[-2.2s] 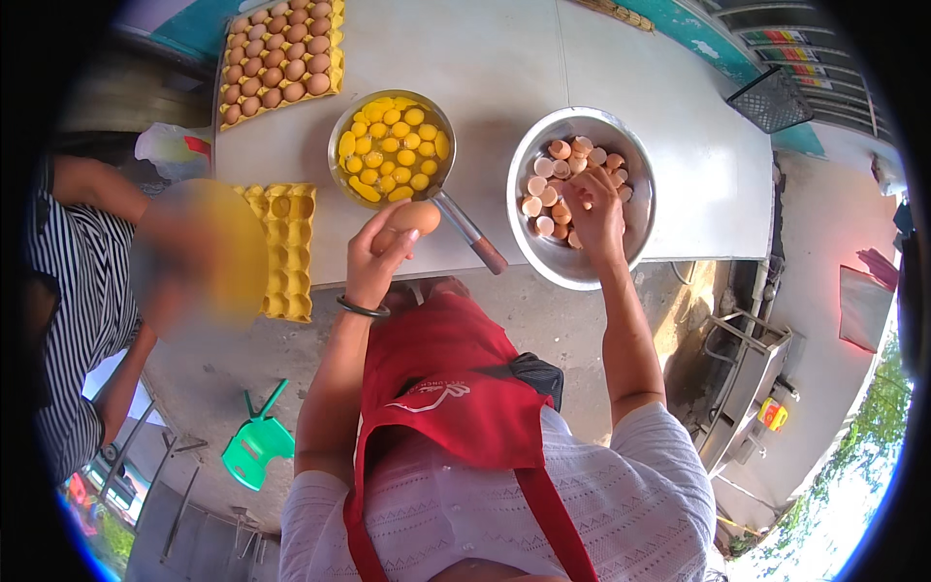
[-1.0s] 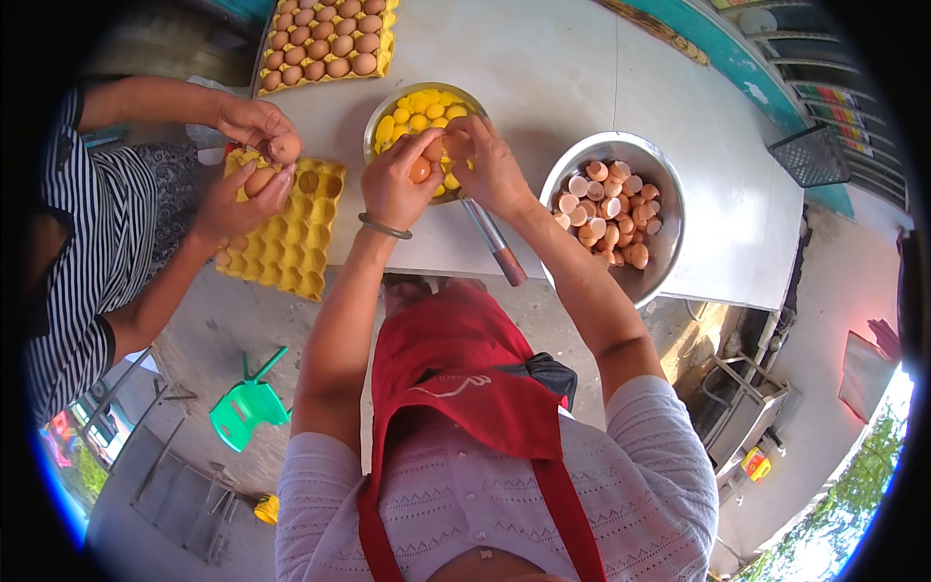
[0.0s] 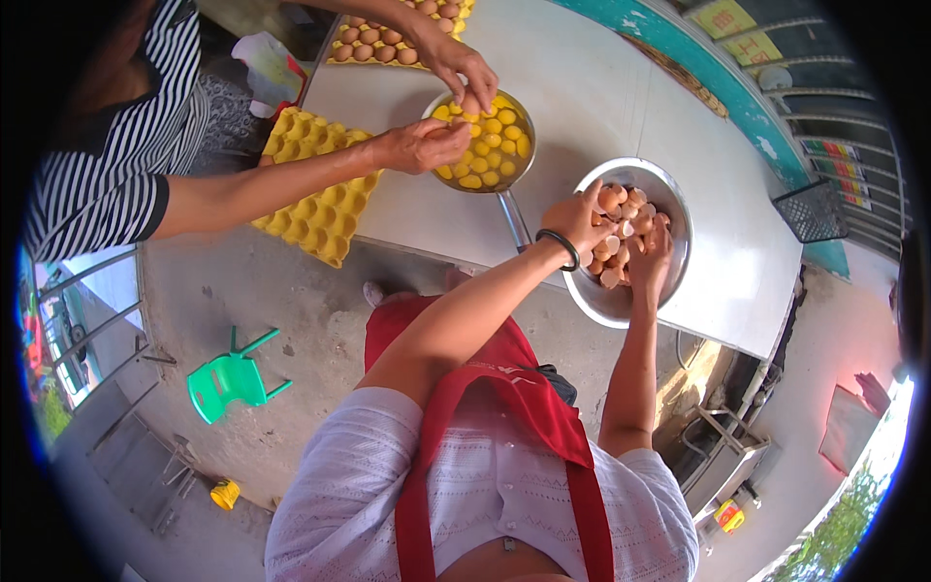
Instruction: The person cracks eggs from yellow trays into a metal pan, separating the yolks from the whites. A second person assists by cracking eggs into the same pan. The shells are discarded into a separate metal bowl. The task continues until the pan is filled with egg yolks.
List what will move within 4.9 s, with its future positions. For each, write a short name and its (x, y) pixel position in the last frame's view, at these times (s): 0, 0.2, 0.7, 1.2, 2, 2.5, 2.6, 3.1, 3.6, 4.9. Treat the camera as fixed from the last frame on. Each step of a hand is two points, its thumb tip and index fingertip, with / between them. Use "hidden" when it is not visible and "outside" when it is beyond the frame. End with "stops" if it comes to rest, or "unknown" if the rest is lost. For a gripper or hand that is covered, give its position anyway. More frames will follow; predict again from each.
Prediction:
brown egg: (598, 212) (494, 252) (291, 342) (309, 280) (454, 150) (466, 144) (465, 143) (545, 189) (402, 262) (391, 241)
brown egg: hidden hidden hidden (337, 222) (493, 139) (487, 134) (493, 129) (585, 170) hidden hidden
left hand: (607, 223)/(589, 183) (523, 230)/(508, 225) (303, 340)/(287, 330) (302, 283)/(309, 272) (476, 155)/(472, 125) (470, 146)/(493, 117) (468, 143)/(492, 113) (559, 195)/(553, 169) (422, 256)/(413, 256) (379, 241)/(391, 230)
right hand: (624, 229)/(644, 212) (582, 233)/(588, 220) (280, 188)/(284, 172) (330, 218)/(337, 210) (501, 133)/(497, 124) (501, 144)/(495, 117) (505, 139)/(497, 111) (590, 172)/(590, 157) (457, 246)/(455, 233) (426, 235)/(436, 202)

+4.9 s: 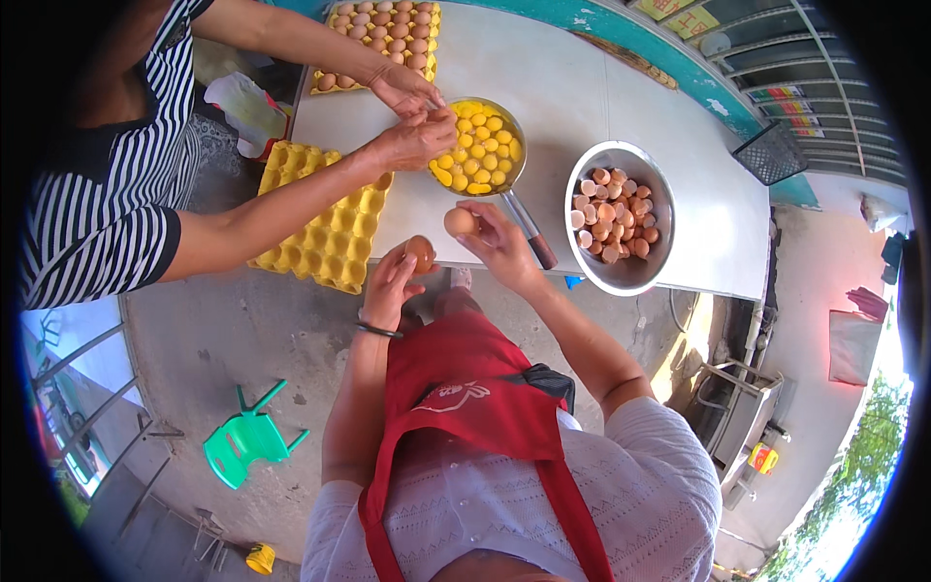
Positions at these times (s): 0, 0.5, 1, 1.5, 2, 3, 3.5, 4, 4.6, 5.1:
brown egg: (419, 253) (466, 174) (484, 169) (549, 184) (603, 201) (433, 233) (478, 209) (528, 128) (522, 127) (578, 155)
brown egg: (461, 223) (515, 144) (501, 156) (496, 134) (615, 190) hidden hidden hidden hidden hidden
left hand: (409, 254)/(415, 244) (475, 162)/(476, 158) (496, 170)/(504, 137) (479, 155)/(500, 126) (606, 205)/(601, 168) (383, 302)/(373, 298) (440, 275)/(429, 244) (525, 147)/(533, 108) (494, 144)/(511, 117) (579, 170)/(579, 136)
right hand: (456, 239)/(458, 207) (522, 152)/(515, 132) (509, 151)/(494, 144) (512, 139)/(497, 115) (617, 197)/(615, 176) (430, 242)/(432, 220) (492, 200)/(472, 194) (534, 142)/(526, 119) (532, 144)/(522, 117) (589, 165)/(588, 142)

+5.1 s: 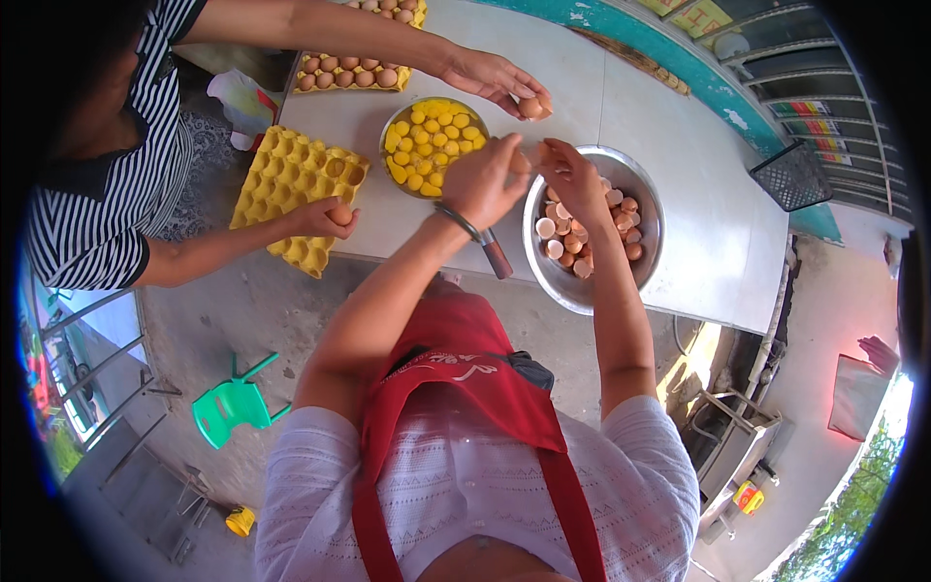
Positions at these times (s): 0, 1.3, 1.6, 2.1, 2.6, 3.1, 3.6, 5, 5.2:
metal pan with long handle: (435, 148) (435, 148) (435, 148) (435, 148) (435, 148) (436, 147) (434, 148) (305, 190) (254, 211)
left hand: (523, 175)/(523, 137) (461, 257)/(458, 270) (441, 251)/(439, 263) (473, 227)/(469, 238) (485, 202)/(480, 215) (475, 215)/(468, 224) (466, 223)/(458, 232) (372, 263)/(370, 275) (328, 273)/(328, 284)
right hand: (547, 169)/(549, 144) (514, 281)/(516, 262) (506, 280)/(508, 261) (514, 293)/(518, 274) (538, 317)/(543, 301) (539, 310)/(541, 295) (544, 311)/(544, 295) (500, 272)/(494, 258) (473, 269)/(466, 256)

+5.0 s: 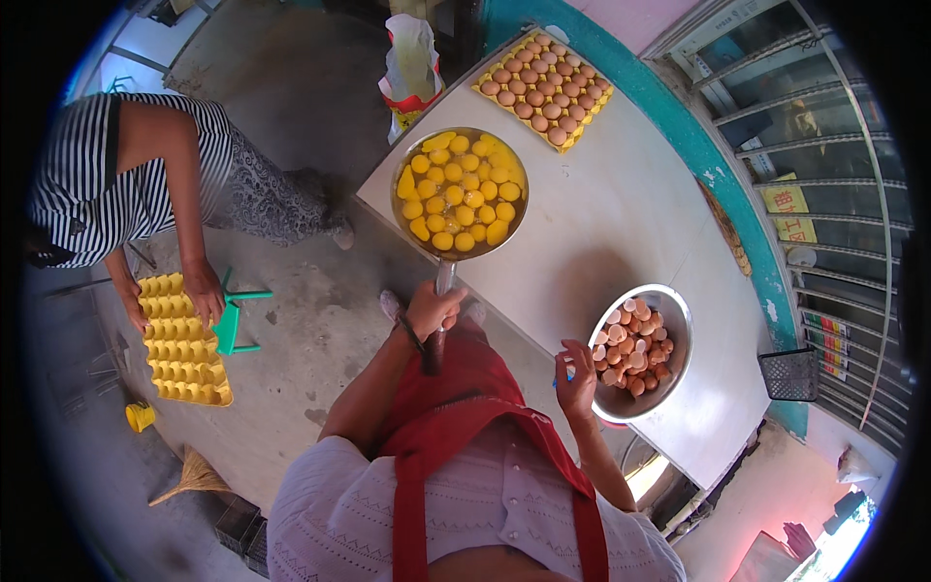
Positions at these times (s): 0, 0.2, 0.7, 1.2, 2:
metal pan with long handle: (460, 194) (400, 176) (253, 163) (185, 158) (192, 24)
left hand: (466, 290)/(456, 298) (423, 275)/(416, 285) (303, 243)/(298, 256) (229, 218)/(226, 233) (196, 75)/(188, 85)
right hand: (563, 357)/(565, 343) (546, 344)/(547, 330) (463, 278)/(459, 262) (424, 174)/(421, 160) (318, 50)/(321, 40)

